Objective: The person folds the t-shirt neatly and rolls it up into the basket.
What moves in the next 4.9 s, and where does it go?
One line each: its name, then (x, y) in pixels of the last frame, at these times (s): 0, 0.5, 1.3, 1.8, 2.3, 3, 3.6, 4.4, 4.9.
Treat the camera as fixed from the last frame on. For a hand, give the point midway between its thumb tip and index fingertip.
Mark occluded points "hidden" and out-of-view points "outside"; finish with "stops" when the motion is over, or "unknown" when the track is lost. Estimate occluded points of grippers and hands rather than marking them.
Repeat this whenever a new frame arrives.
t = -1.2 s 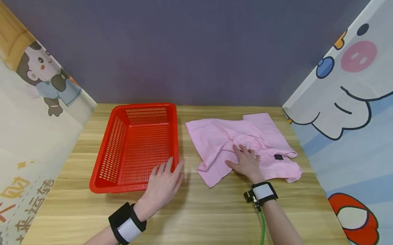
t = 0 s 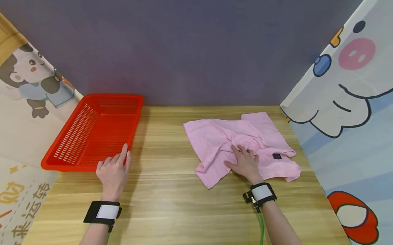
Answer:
pink t-shirt: (238, 146) (229, 147) (214, 144) (214, 144) (218, 144) (216, 152) (217, 153) (220, 144) (222, 143)
left hand: (126, 149) (159, 149) (174, 146) (172, 169) (162, 159) (152, 161) (148, 173) (151, 152) (145, 146)
right hand: (231, 154) (220, 157) (243, 152) (265, 162) (278, 147) (279, 175) (271, 187) (292, 154) (303, 142)

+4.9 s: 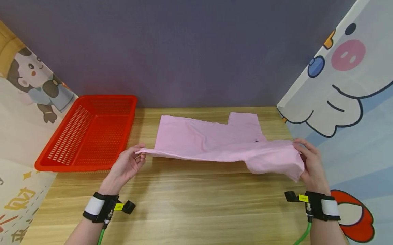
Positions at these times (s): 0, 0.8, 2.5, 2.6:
pink t-shirt: (218, 144) (224, 146) (211, 107) hidden
left hand: (143, 147) (111, 135) (124, 89) unknown
right hand: (297, 142) (344, 126) unknown

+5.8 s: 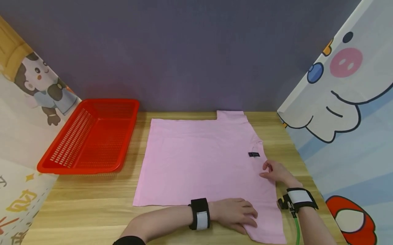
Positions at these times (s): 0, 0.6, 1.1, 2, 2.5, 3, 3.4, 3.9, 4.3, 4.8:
pink t-shirt: (209, 164) (208, 164) (208, 164) (208, 164) (208, 165) (209, 166) (209, 161) (207, 153) stops
left hand: (254, 233) (235, 216) (162, 189) (138, 207) (139, 206) (139, 206) (137, 190) (140, 170) (144, 162) (144, 160)
right hand: (265, 174) (267, 179) (274, 202) (277, 205) (277, 206) (279, 204) (281, 191) (276, 170) (272, 165) (271, 167)

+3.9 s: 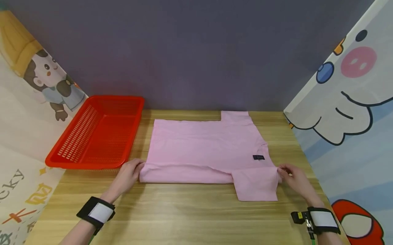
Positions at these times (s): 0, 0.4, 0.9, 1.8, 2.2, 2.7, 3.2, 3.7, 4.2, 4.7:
left hand: (144, 167) (148, 159) (148, 158) (158, 170) (158, 170) (160, 168) (162, 167) (170, 162) unknown
right hand: (281, 171) (277, 166) (276, 168) (268, 188) (268, 197) (258, 147) (255, 145) (250, 163) (247, 167) (249, 172)

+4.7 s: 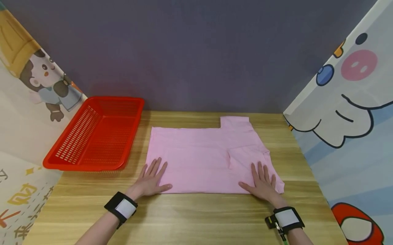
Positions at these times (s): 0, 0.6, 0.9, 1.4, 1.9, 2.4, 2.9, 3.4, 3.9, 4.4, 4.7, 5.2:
pink t-shirt: (211, 160) (209, 162) (209, 162) (209, 162) (209, 162) (209, 162) (209, 162) (210, 161) (210, 161) (210, 165) (210, 170) (209, 170)
left hand: (169, 176) (159, 147) (154, 133) (152, 130) (153, 129) (154, 127) (152, 129) (150, 125) (151, 129) (147, 142) (146, 152) (165, 153)
right hand: (249, 175) (254, 157) (255, 141) (257, 134) (257, 132) (256, 131) (260, 132) (262, 131) (262, 134) (265, 144) (267, 157) (261, 140)

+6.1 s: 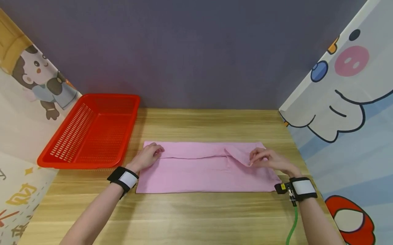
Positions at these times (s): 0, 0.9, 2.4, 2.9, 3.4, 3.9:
left hand: (162, 154) (170, 156) (169, 162) (166, 164) (165, 165) (165, 168)
right hand: (255, 165) (263, 148) (246, 165) (246, 165) (246, 163) (244, 157)

